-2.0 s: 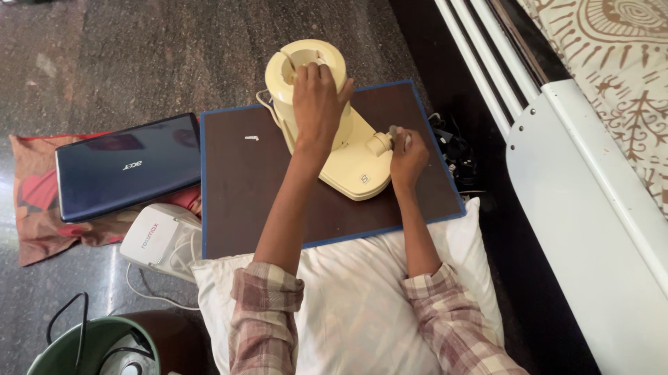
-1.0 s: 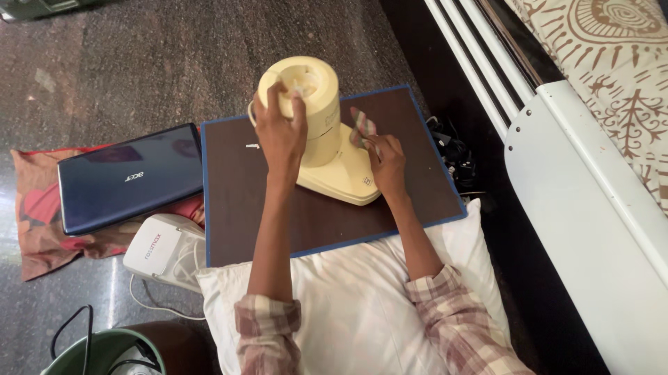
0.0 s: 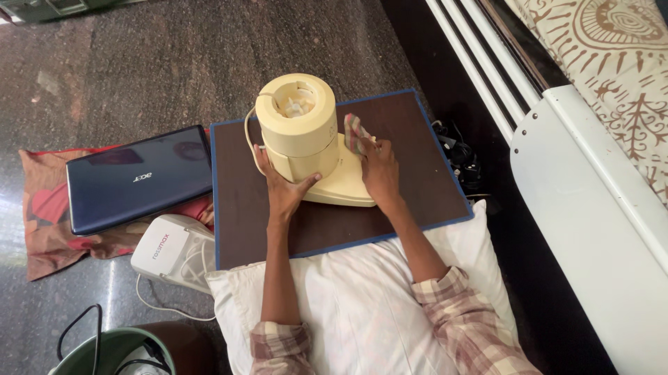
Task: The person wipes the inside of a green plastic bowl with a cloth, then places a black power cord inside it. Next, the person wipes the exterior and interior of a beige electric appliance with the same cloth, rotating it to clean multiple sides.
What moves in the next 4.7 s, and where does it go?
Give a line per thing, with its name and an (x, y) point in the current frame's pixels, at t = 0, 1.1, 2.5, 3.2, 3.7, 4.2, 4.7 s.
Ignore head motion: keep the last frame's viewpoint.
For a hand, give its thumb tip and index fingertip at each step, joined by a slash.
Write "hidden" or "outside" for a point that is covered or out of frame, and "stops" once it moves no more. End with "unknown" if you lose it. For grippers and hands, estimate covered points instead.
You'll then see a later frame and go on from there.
beige electric mixer base: (311, 144) (326, 138) stops
pink and grey striped cloth: (355, 133) (362, 120) (301, 72) (294, 75) (292, 84) (297, 83) (304, 98)
left hand: (321, 176)/(254, 145) (306, 178)/(280, 164) (292, 196)/(290, 177) (288, 198)/(286, 176) (290, 195)/(286, 173) (296, 196)/(289, 176) (277, 201)/(274, 180)
right hand: (365, 158)/(364, 140) (370, 130)/(363, 111) (301, 93)/(306, 89) (296, 101)/(298, 97) (286, 107)/(296, 94) (294, 105)/(300, 95) (310, 109)/(306, 110)

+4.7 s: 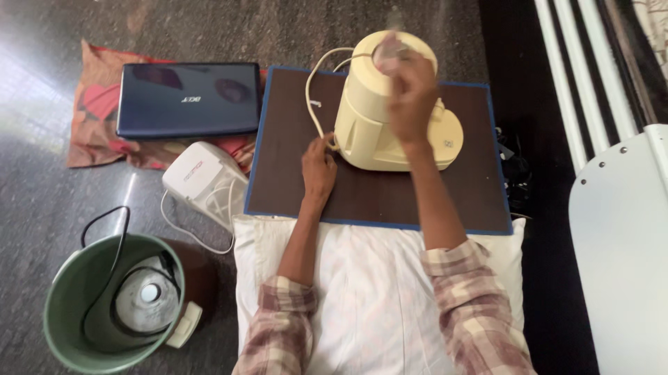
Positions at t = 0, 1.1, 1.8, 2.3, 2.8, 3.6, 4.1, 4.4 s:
pink and grey striped cloth: (390, 52) (511, 137) (480, 113) (475, 118) (477, 117) (379, 47) (389, 42) (395, 38)
left hand: (323, 156)/(326, 134) (278, 152)/(261, 142) (304, 143)/(291, 124) (336, 130)/(323, 112) (336, 133)/(335, 119) (337, 137)/(340, 124) stops
right hand: (393, 66)/(387, 67) (506, 138)/(511, 142) (485, 129)/(486, 132) (480, 125)/(474, 131) (479, 125)/(473, 132) (361, 62)/(376, 57) (366, 57)/(381, 59) (379, 37)/(401, 47)

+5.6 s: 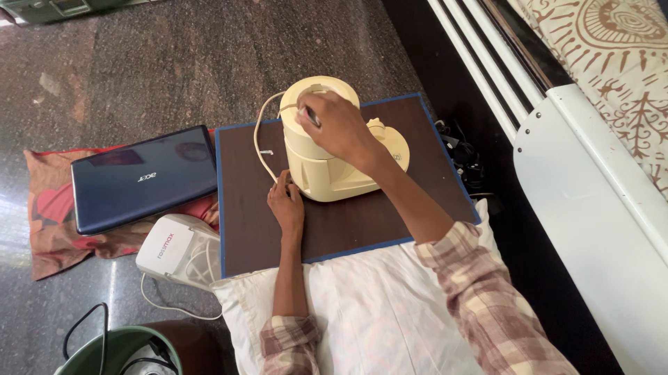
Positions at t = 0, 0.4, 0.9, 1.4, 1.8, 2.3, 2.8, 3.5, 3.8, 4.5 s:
pink and grey striped cloth: (311, 115) (306, 157) (308, 141) (321, 92) (316, 95) (361, 111) (364, 127) (367, 165) (380, 139) (371, 142)
right hand: (301, 118)/(307, 110) (295, 165)/(285, 150) (311, 157)/(302, 141) (322, 118)/(321, 97) (324, 114)/(320, 103) (344, 147)/(358, 116) (365, 149)/(362, 135) (362, 162)/(363, 154) (389, 138)/(387, 136) (381, 158)/(385, 148)

